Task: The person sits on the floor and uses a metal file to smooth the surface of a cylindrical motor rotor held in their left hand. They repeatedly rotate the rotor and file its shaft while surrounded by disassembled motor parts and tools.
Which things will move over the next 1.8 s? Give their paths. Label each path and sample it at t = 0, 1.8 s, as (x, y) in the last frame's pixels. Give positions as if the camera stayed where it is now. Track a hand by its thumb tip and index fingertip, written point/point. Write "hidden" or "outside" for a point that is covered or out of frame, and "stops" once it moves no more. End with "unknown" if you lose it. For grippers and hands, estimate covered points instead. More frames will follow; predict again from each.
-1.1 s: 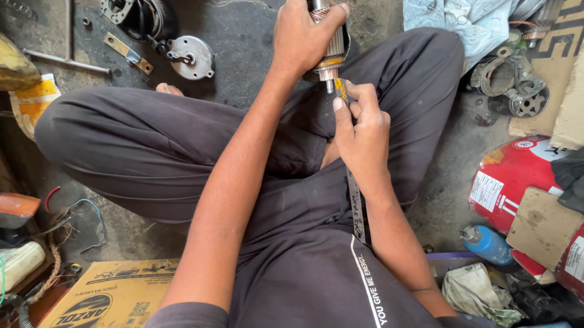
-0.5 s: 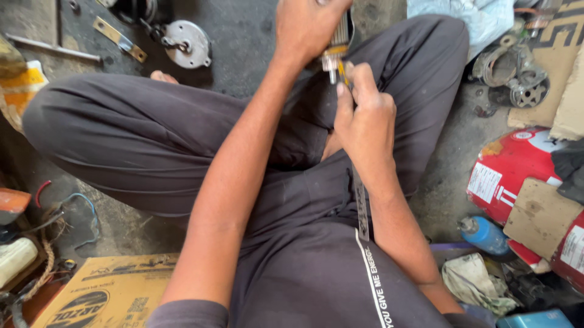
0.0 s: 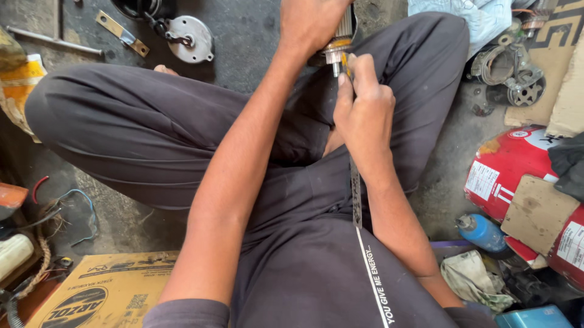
flat metal file blade with yellow tip: (353, 142) (365, 166)
right hand: (345, 79)/(352, 68) (350, 93)/(361, 75)

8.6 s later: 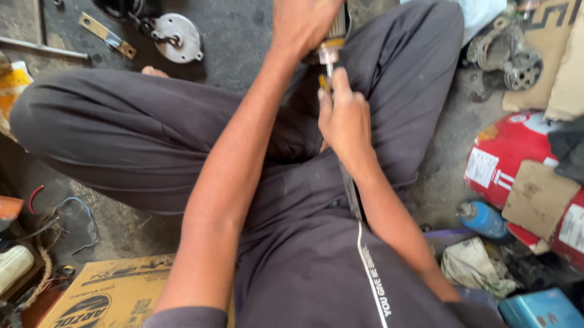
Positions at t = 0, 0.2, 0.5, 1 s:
flat metal file blade with yellow tip: (340, 149) (367, 159) (368, 140) (360, 142)
right hand: (325, 91)/(335, 80) (350, 93)/(358, 79) (357, 81)/(365, 65) (348, 84)/(354, 67)

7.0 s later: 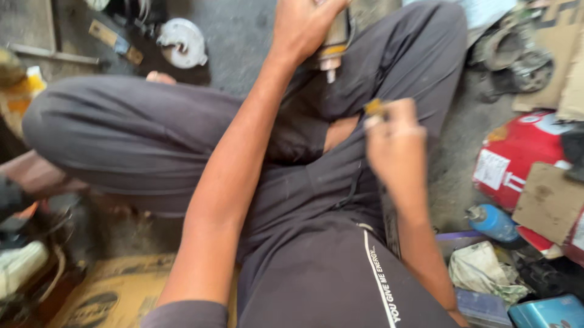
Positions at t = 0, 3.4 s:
flat metal file blade with yellow tip: (385, 180) (353, 174)
right hand: (365, 116)/(376, 103) (333, 113)/(337, 99)

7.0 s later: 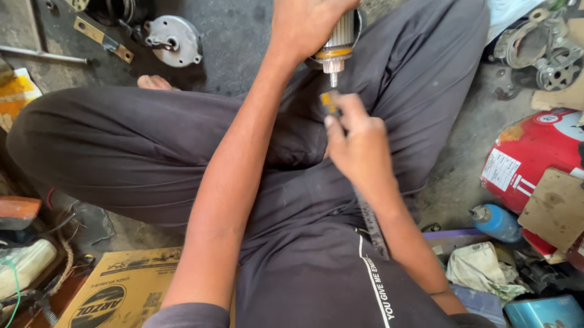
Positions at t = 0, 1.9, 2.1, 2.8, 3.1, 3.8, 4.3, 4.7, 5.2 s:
cylindrical metal motor rotor: (336, 15) hidden hidden (326, 19) (325, 13) outside outside outside outside
flat metal file blade with yellow tip: (356, 177) (354, 167) (350, 163) (360, 176) (375, 159) (399, 148) (360, 161) (354, 164) (357, 171)
right hand: (328, 114)/(332, 91) (337, 100)/(338, 79) (338, 101)/(339, 82) (343, 115)/(352, 93) (366, 107)/(376, 98) (403, 99)/(414, 95) (344, 79)/(347, 77) (338, 75)/(343, 74) (336, 74)/(344, 73)

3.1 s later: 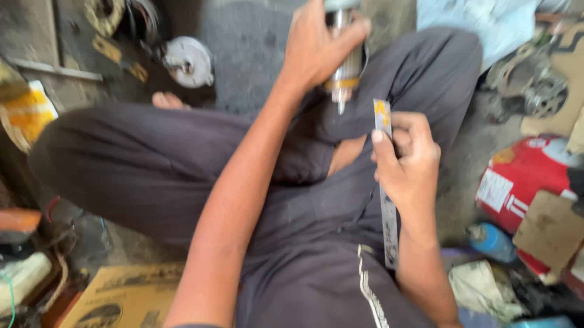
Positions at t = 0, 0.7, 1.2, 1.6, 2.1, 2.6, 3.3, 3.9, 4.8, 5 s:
cylindrical metal motor rotor: (342, 41) (345, 26) (340, 22) (343, 19) (346, 21) (346, 19) (347, 22) (347, 25) stops
flat metal file blade with yellow tip: (387, 184) (409, 174) (373, 187) (366, 188) (370, 195) (363, 193) (361, 191) (359, 192) (362, 188) (362, 187)
left hand: (367, 25)/(346, 12) (371, 17)/outside (372, 23)/outside (364, 21)/outside (368, 24)/outside (370, 20)/outside (372, 20)/outside (370, 20)/outside (370, 18)/outside (369, 21)/(339, 0)
right hand: (379, 133)/(389, 124) (415, 126)/(425, 122) (360, 106)/(362, 104) (354, 102)/(360, 101) (353, 101)/(361, 101) (352, 106)/(361, 106) (351, 103)/(360, 102) stops

